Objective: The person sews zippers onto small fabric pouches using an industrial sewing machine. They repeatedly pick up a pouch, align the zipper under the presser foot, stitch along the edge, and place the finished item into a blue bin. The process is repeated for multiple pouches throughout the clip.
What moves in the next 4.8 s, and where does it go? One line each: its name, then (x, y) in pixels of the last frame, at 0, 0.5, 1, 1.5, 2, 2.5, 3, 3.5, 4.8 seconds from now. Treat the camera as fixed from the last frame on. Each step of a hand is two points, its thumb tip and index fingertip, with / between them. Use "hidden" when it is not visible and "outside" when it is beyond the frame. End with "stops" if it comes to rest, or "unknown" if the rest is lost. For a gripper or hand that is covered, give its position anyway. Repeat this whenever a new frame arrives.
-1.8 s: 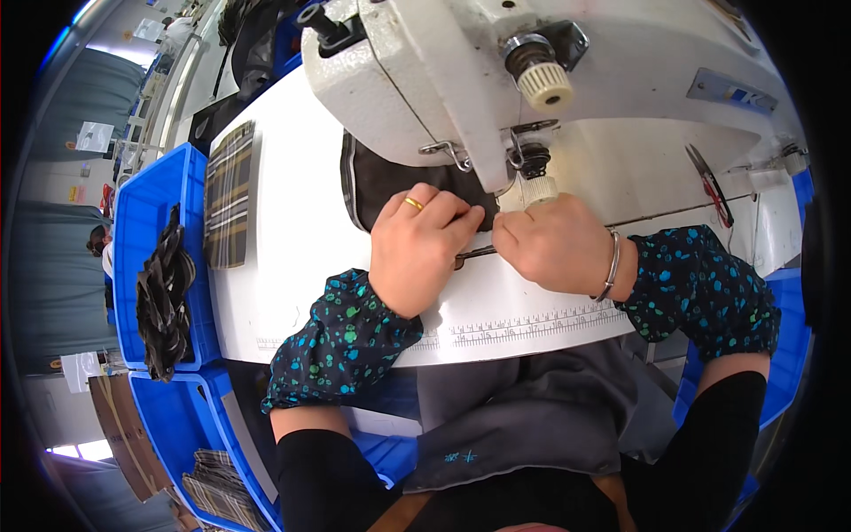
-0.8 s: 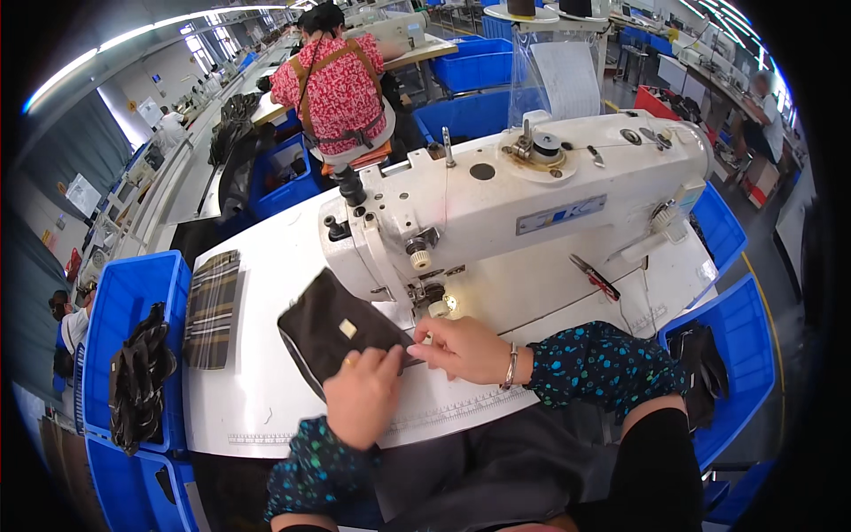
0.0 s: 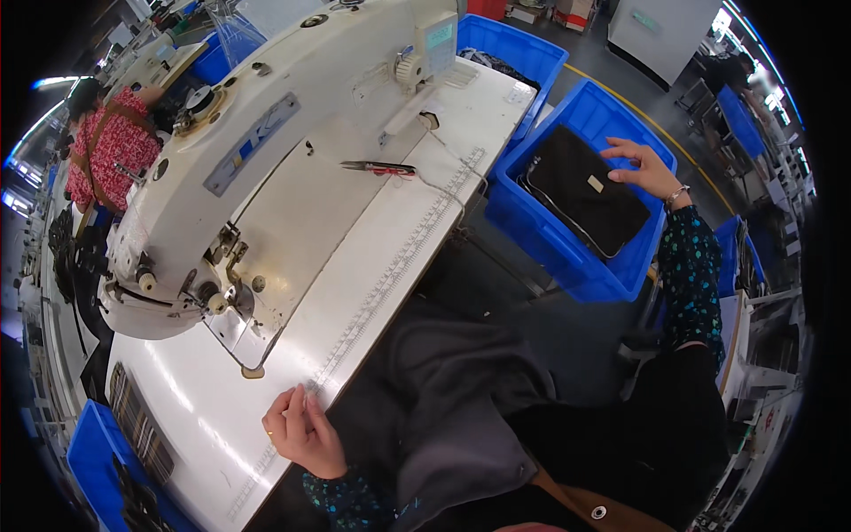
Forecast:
plaid fabric panel: (140, 420) (140, 420) (138, 423) (137, 423) (136, 421) (151, 425) (234, 422) (248, 388) (239, 339)
dark zippered pouch with gold tag: hidden hidden hidden hidden hidden hidden outside outside (331, 481)
left hand: (307, 399)/(298, 389) (176, 435)/(170, 427) (175, 433)/(164, 439) (173, 434)/(170, 442) (167, 439)/(166, 443) (198, 447)/(198, 449) (182, 436)/(169, 427) outside (366, 503)/(369, 501)
right hand: (609, 180)/(599, 156) (465, 258)/(456, 251) (422, 297)/(416, 294) (382, 368)/(374, 368) (371, 359)/(365, 357) (358, 363)/(354, 361) (304, 398)/(278, 379) (286, 352)/(257, 340) (365, 480)/(367, 468)

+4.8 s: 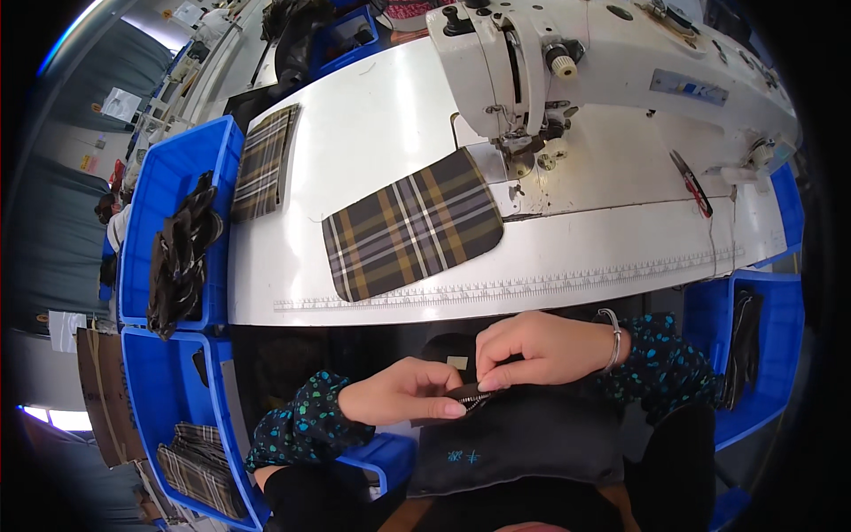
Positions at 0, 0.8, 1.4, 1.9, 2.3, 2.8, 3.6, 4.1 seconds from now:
plaid fabric panel: (414, 225) (414, 225) (414, 225) (414, 225) (414, 225) (414, 225) (510, 188) hidden
dark zippered pouch with gold tag: (455, 372) (383, 259) (433, 233) (437, 228) (436, 232) (437, 233) (441, 229) (443, 229)
left hand: (460, 415)/(454, 414) (297, 339)/(285, 325) (482, 193)/(437, 193) (464, 190)/(401, 198) (463, 211)/(418, 199) (469, 216)/(434, 211) (481, 201)/(476, 192) (489, 188)/(477, 181)
right hand: (486, 397)/(491, 387) (508, 261)/(506, 250) (517, 272)/(508, 253) (515, 274)/(506, 255) (515, 275)/(506, 254) (509, 277)/(506, 256) (516, 257)/(512, 236) (520, 248)/(521, 234)

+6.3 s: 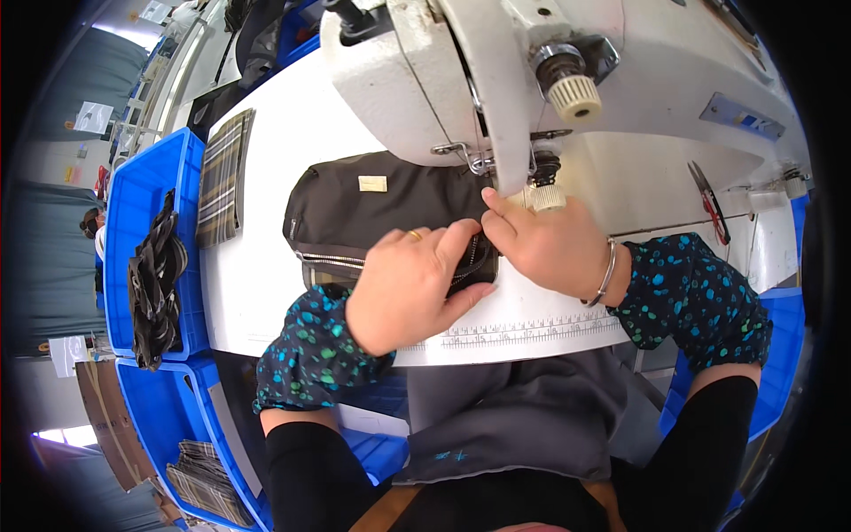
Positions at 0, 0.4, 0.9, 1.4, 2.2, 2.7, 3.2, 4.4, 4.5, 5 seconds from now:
plaid fabric panel: (332, 275) (330, 276) (340, 282) (343, 270) (334, 248) (342, 252) (341, 249) (411, 319) (417, 324) (419, 325)
dark zippered pouch with gold tag: (386, 215) (389, 213) (391, 218) (390, 206) (378, 189) (377, 194) (369, 189) (369, 208) (372, 227) (376, 223)
left hand: (475, 279)/(470, 236) (469, 259)/(471, 225) (467, 268)/(485, 240) (469, 247)/(489, 216) (456, 224)/(467, 204) (470, 226)/(487, 207) (467, 203)/(480, 188) (472, 214)/(478, 192) (475, 213)/(478, 193) (462, 207)/(472, 193)
right hand: (503, 239)/(510, 231) (529, 303)/(521, 275) (512, 311)/(499, 280) (512, 287)/(500, 255) (512, 271)/(493, 243) (508, 257)/(491, 228) (508, 238)/(491, 213) (515, 217)/(501, 194) (518, 215)/(504, 194) (504, 237)/(498, 224)

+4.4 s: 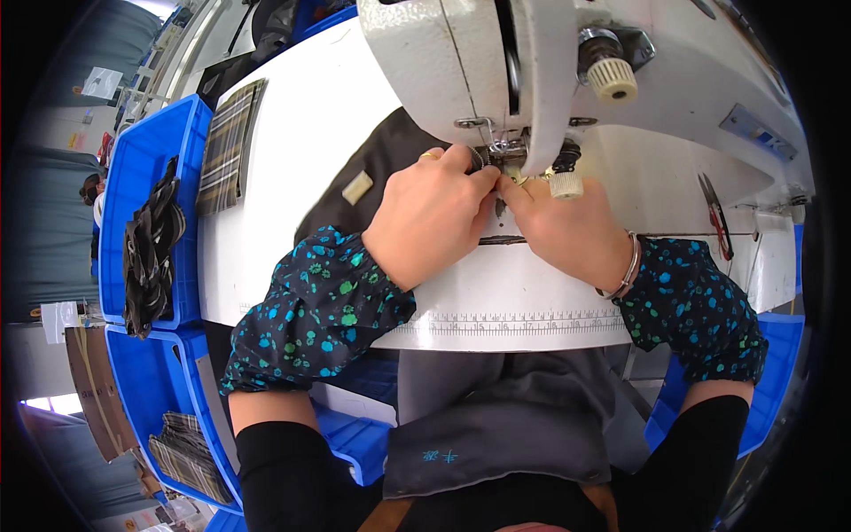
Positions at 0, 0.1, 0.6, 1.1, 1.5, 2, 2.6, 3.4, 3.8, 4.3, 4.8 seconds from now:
plaid fabric panel: (410, 302) (415, 308) (417, 309) (425, 317) (456, 293) (458, 296) (470, 247) (471, 309) (474, 330) (474, 293) (469, 301)
dark zippered pouch with gold tag: (376, 186) (378, 205) (382, 201) (392, 207) (411, 246) (416, 250) (413, 264) (414, 254) (412, 248) (415, 221) (418, 220)
left hand: (480, 201)/(488, 180) (483, 200)/(488, 181) (471, 193)/(482, 180) (481, 214)/(488, 185) (476, 195)/(487, 177) (459, 196)/(484, 176) (449, 234)/(456, 206) (457, 259)/(486, 233) (474, 265)/(497, 238) (467, 212)/(491, 191) (475, 256)/(494, 233)
right hand: (524, 209)/(511, 184) (526, 207)/(514, 184) (511, 228)/(506, 214) (512, 230)/(507, 217) (519, 224)/(522, 220) (514, 212)/(511, 202) (497, 297)/(508, 290) (504, 318)/(508, 293) (512, 318)/(513, 292) (511, 269)/(515, 243) (513, 299)/(516, 276)

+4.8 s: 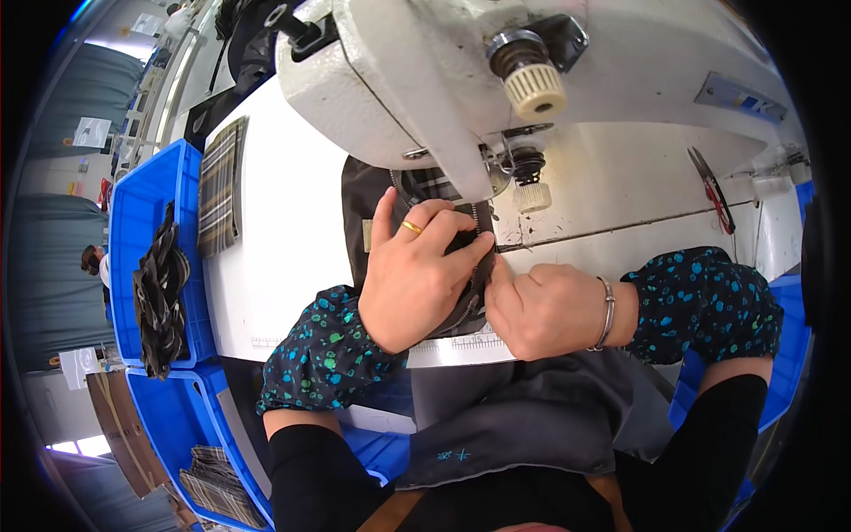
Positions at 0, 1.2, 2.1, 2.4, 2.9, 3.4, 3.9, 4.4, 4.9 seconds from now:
plaid fabric panel: (465, 313) (438, 239) (461, 220) hidden hidden hidden hidden hidden (343, 161)
dark zippered pouch with gold tag: (406, 239) (364, 186) (388, 181) (401, 191) (401, 187) (372, 153) (372, 157) (366, 167) (373, 214)
left hand: (466, 267)/(482, 243) (309, 137)/(304, 142) (448, 246)/(469, 226) (463, 267)/(482, 246) (465, 266)/(492, 245) (450, 212)/(471, 188) (455, 218)/(471, 191) (454, 215)/(472, 184) (465, 249)/(473, 188)
right hand: (510, 306)/(510, 282) (501, 223)/(502, 223) (505, 242)/(507, 233) (514, 281)/(505, 261) (513, 292)/(488, 264) (499, 232)/(479, 203) (497, 230)/(490, 213) (502, 223)/(483, 197) (506, 218)/(504, 211)

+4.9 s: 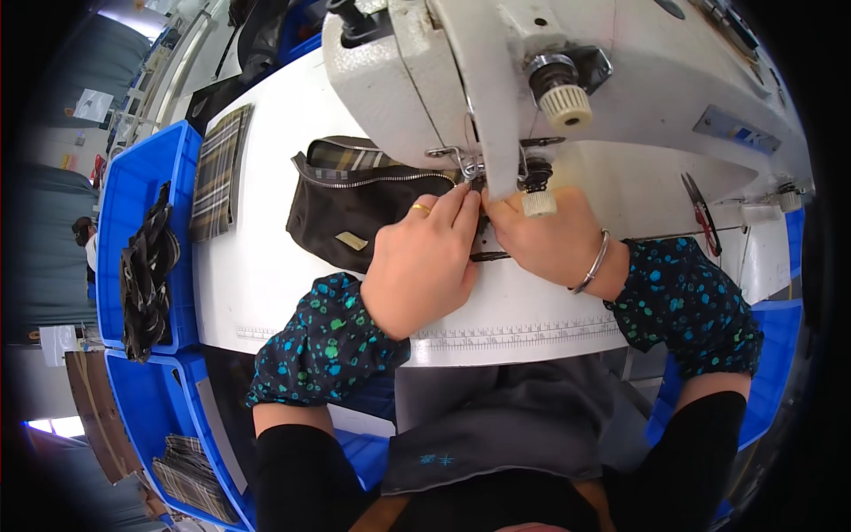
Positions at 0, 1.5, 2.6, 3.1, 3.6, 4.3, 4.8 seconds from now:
plaid fabric panel: (348, 157) (338, 175) hidden hidden hidden hidden hidden
left hand: (461, 253)/(473, 194) (446, 244)/(472, 207) (455, 226)/(475, 191) (460, 230)/(475, 204) (449, 222)/(457, 200) (473, 229)/(484, 202) (458, 245)/(467, 226)
right hand: (502, 227)/(500, 220) (490, 267)/(493, 252) (493, 254)/(494, 234) (497, 256)/(493, 233) (497, 260)/(489, 235) (499, 259)/(499, 244) (500, 281)/(489, 254)

